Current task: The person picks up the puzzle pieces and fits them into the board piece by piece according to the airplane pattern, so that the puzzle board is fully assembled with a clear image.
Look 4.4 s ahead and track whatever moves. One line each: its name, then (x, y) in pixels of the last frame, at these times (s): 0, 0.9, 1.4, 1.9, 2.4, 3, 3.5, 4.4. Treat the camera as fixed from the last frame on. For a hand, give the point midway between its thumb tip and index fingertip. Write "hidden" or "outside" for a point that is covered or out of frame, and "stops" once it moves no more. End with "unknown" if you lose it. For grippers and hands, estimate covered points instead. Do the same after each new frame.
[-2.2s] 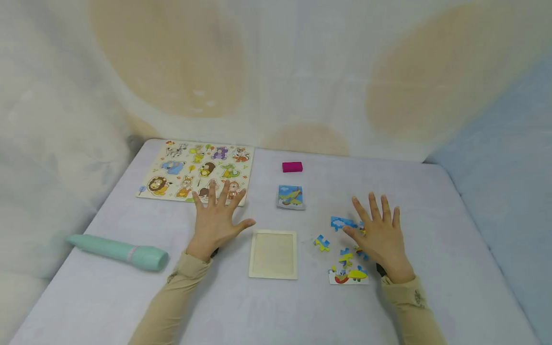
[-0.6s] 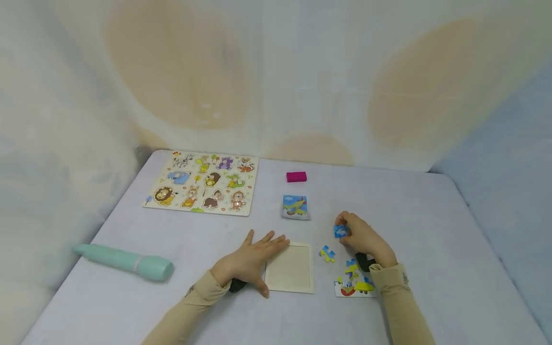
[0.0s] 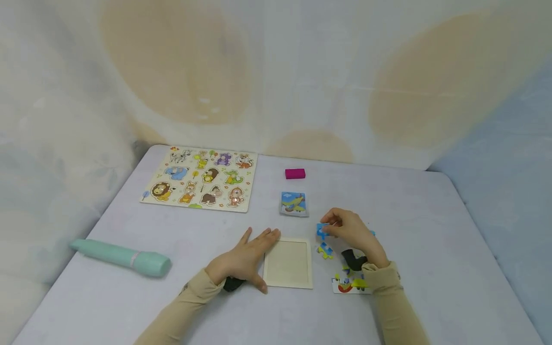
blue cloud corner puzzle piece: (322, 231) (274, 248) stops
blue sky edge puzzle piece: (352, 230) (352, 230) (352, 230) (352, 230) (350, 229) (340, 229) (286, 247) (286, 246)
right hand: (323, 228) (279, 243) (278, 248) (293, 238) (353, 229) (345, 228) (293, 242) (292, 245)

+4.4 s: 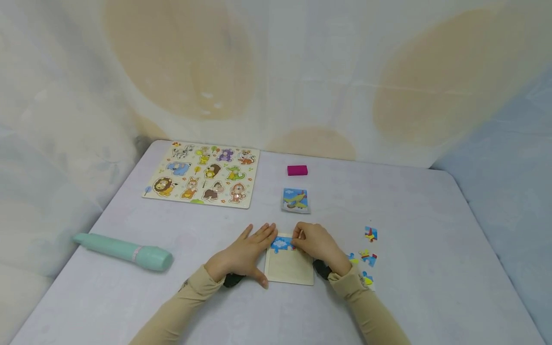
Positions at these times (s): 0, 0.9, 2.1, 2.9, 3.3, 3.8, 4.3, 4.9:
red airplane tail puzzle piece: (371, 234) (371, 234) (316, 243) (301, 246) stops
blue and yellow wing puzzle piece: (328, 247) (328, 247) (328, 247) hidden hidden (330, 248) (321, 240) (280, 255)
right hand: (294, 242) (376, 224) (320, 237) (306, 240) (311, 235) (330, 250) (321, 241) (279, 250)

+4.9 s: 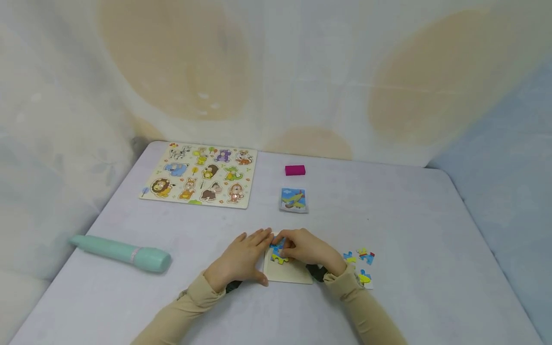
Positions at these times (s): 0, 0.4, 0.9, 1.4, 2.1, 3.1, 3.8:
yellow fuselage puzzle piece: (349, 258) (349, 258) (349, 258) (349, 258) hidden (345, 248) (315, 243)
right hand: (278, 249) (279, 247) (280, 249) (280, 248) (288, 240) (344, 249) (317, 238)

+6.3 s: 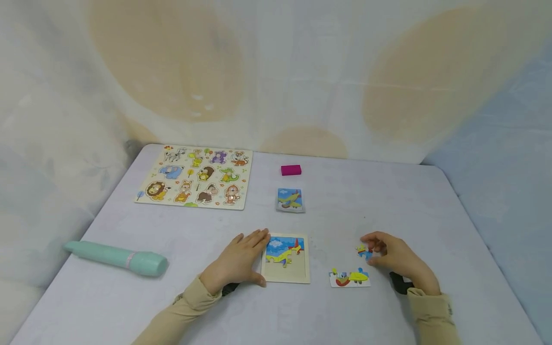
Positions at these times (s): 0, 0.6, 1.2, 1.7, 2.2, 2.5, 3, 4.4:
blue, yellow and red edge puzzle piece: (365, 252) (353, 240) (306, 248) (298, 256) stops
red airplane nose puzzle piece: (337, 280) (337, 280) (337, 280) (337, 280) (337, 280) (337, 280) (337, 280) (334, 247)
right hand: (364, 250) (358, 240) (314, 244) (299, 251) (297, 251) (296, 252) (326, 254) (330, 246)

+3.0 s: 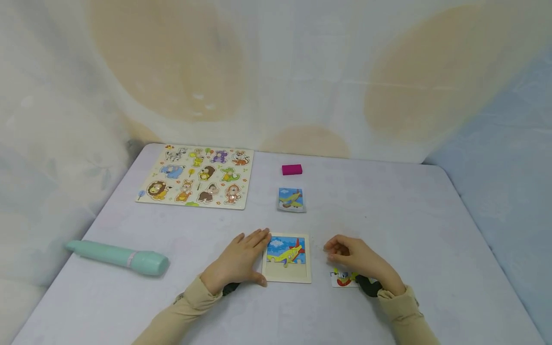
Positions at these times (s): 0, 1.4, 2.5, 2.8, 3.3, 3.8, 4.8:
red airplane nose puzzle piece: (338, 279) (335, 247) (273, 269) stops
yellow, red and white puzzle piece: (350, 272) (350, 272) (350, 272) (350, 272) (349, 260) (348, 254) (302, 262)
right hand: (327, 254) (331, 246) (271, 266) (272, 264) (327, 243) (348, 252) (308, 255)

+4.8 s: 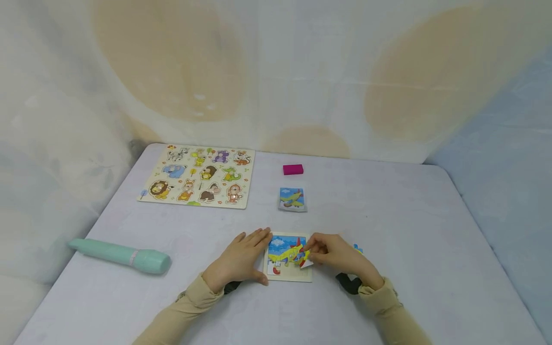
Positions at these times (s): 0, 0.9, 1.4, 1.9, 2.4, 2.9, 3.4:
yellow, red and white puzzle piece: (303, 261) (286, 267) stops
yellow wingtip corner puzzle piece: (358, 248) (358, 248) (357, 250) (356, 252) (350, 243) (303, 264) (299, 267)
right hand: (309, 255) (290, 264) (324, 246) (356, 248) (346, 243) (304, 261) (298, 265)

